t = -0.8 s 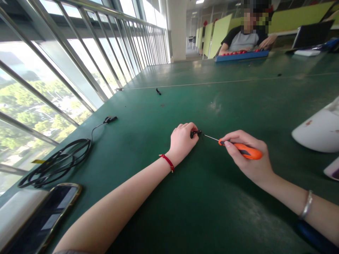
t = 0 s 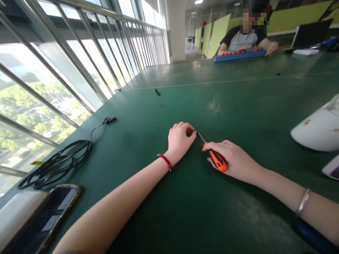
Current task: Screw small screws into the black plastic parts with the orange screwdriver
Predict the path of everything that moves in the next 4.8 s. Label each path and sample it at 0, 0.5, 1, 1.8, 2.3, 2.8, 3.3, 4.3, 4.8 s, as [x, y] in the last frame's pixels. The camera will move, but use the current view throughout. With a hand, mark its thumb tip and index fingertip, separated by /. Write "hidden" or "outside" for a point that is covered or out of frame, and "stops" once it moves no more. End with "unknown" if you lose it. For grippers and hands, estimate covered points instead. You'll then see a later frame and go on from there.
orange and black screwdriver: [215, 156] [215, 156] [223, 147] [220, 148] [220, 150] [220, 150] [221, 150] [223, 148] [221, 151]
small black plastic part: [191, 133] [191, 132] [192, 131] [200, 144] [200, 148] [199, 147] [200, 147] [191, 135] [136, 138]
left hand: [194, 131]/[194, 133] [195, 130]/[194, 132] [198, 130]/[198, 130] [204, 148]/[204, 146] [205, 151]/[206, 148] [203, 151]/[203, 150] [203, 150]/[203, 149] [194, 138]/[194, 138] [135, 144]/[134, 143]
right hand: [214, 161]/[203, 152] [214, 161]/[203, 152] [215, 150]/[212, 145] [210, 151]/[208, 146] [210, 152]/[207, 148] [210, 152]/[207, 148] [210, 152]/[207, 149] [214, 150]/[207, 147] [212, 154]/[206, 150]

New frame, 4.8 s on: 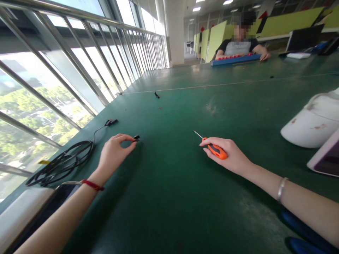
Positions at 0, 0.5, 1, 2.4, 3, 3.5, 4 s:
orange and black screwdriver: [214, 149] [214, 149] [214, 151] [213, 151] [225, 142] [228, 143] [228, 143]
small black plastic part: [136, 138] [109, 144] [107, 142] [108, 142] [193, 129] [191, 132] [192, 132]
left hand: [135, 143]/[134, 143] [112, 147]/[107, 147] [107, 144]/[104, 144] [108, 143]/[106, 143] [193, 132]/[197, 131] stops
right hand: [206, 152]/[201, 148] [206, 152]/[201, 149] [206, 153]/[200, 150] [204, 155]/[199, 149] [214, 141]/[212, 137] [216, 141]/[215, 141] [216, 141]/[214, 140]

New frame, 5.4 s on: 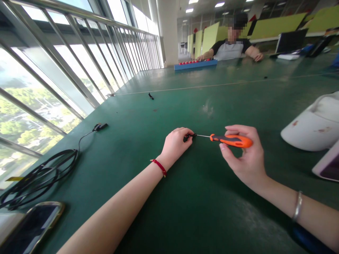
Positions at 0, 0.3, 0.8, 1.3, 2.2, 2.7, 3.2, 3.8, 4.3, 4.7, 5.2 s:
orange and black screwdriver: [230, 140] [229, 151] [230, 148] [230, 144] [229, 150] [231, 150] [230, 150] [229, 149] [230, 145] [229, 151] [230, 150]
right hand: [221, 146]/[226, 131] [216, 148]/[218, 144] [217, 147]/[220, 139] [219, 145]/[222, 138] [218, 148]/[222, 132] [216, 147]/[219, 137] [217, 147]/[219, 138] [217, 147]/[218, 143] [219, 147]/[222, 137] [216, 149]/[216, 144] [218, 147]/[219, 140]

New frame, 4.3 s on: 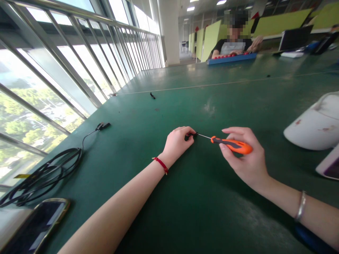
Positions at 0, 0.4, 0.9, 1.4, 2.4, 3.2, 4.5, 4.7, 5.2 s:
right hand: [221, 146]/[224, 136] [218, 147]/[218, 143] [220, 146]/[221, 139] [220, 145]/[222, 138] [222, 146]/[226, 132] [220, 146]/[221, 138] [216, 147]/[219, 140] [221, 145]/[225, 134] [221, 145]/[227, 129]

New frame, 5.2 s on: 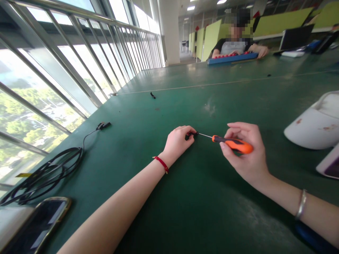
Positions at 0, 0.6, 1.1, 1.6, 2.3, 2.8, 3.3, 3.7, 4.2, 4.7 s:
right hand: [221, 145]/[228, 128] [220, 146]/[226, 129] [218, 145]/[220, 133] [217, 147]/[219, 141] [221, 144]/[228, 129] [220, 145]/[224, 131] [218, 146]/[221, 133] [220, 144]/[226, 129] [218, 145]/[221, 133] [218, 145]/[220, 139]

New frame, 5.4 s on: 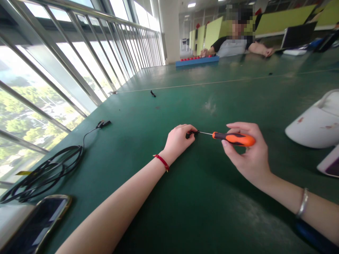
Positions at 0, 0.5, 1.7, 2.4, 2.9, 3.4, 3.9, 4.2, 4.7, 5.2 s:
orange and black screwdriver: [234, 138] [234, 147] [233, 140] [233, 146] [233, 141] [234, 142] [234, 147] [233, 139] [234, 147] [234, 146]
right hand: [223, 142]/[228, 129] [221, 144]/[225, 131] [222, 143]/[226, 132] [220, 143]/[222, 138] [222, 143]/[224, 134] [222, 143]/[226, 129] [220, 144]/[224, 132] [222, 143]/[227, 130] [221, 144]/[225, 130] [218, 144]/[221, 138]

